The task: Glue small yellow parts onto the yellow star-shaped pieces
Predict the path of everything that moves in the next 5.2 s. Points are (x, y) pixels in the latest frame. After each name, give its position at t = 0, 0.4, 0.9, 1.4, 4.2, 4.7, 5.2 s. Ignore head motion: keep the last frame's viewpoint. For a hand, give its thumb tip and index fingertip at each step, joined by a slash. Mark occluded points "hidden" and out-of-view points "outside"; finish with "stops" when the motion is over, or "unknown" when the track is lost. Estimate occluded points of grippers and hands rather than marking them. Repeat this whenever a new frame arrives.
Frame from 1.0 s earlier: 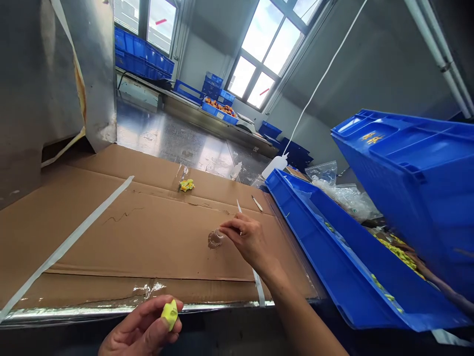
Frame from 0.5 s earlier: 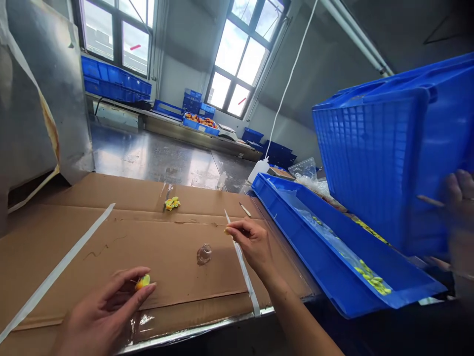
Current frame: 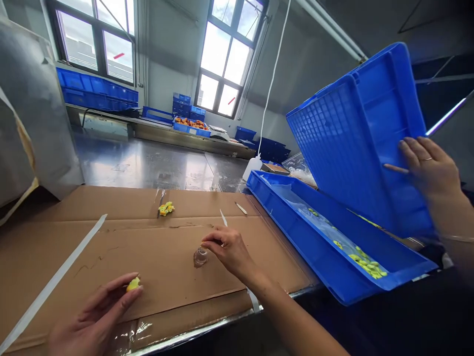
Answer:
yellow star-shaped piece: (133, 285) (127, 286) (126, 287) (128, 288) outside outside outside
left hand: (134, 288)/(134, 277) (135, 286)/(128, 277) (135, 287)/(128, 278) (136, 287)/(128, 279) outside outside outside
right hand: (204, 243)/(202, 245) (206, 243)/(203, 247) (205, 244)/(202, 249) (205, 244)/(203, 249) (163, 354)/outside (163, 352)/(168, 355) (161, 351)/outside

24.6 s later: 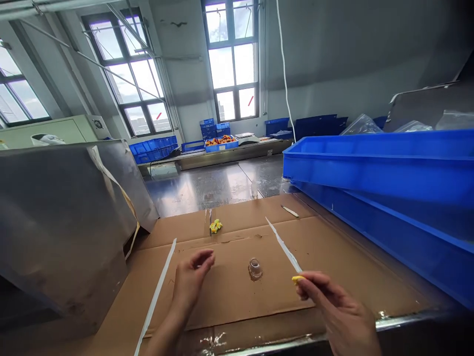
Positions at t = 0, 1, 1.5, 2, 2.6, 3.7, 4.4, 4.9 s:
yellow star-shaped piece: hidden hidden (210, 236) (207, 319) (208, 325) (204, 329) (200, 333) (209, 331)
small yellow part: (297, 280) (299, 260) stops
left hand: (216, 257)/(215, 255) (221, 210)/(218, 213) (211, 239)/(210, 230) (208, 327)/(197, 304) (214, 343)/(200, 314) (203, 335)/(200, 315) (197, 342)/(196, 318) (210, 340)/(206, 315)
right hand: (296, 280)/(298, 276) (300, 257)/(293, 257) (300, 259)/(298, 257) stops

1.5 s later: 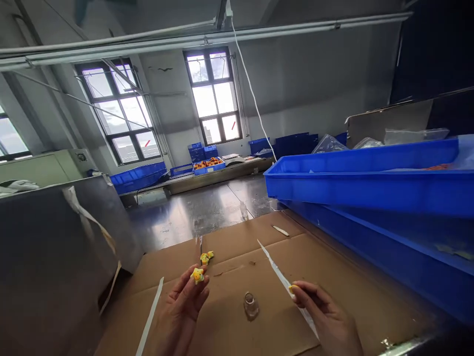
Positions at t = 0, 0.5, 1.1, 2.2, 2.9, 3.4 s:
yellow star-shaped piece: (198, 275) outside outside outside outside outside
left hand: (199, 279)/(198, 267) outside outside outside outside outside

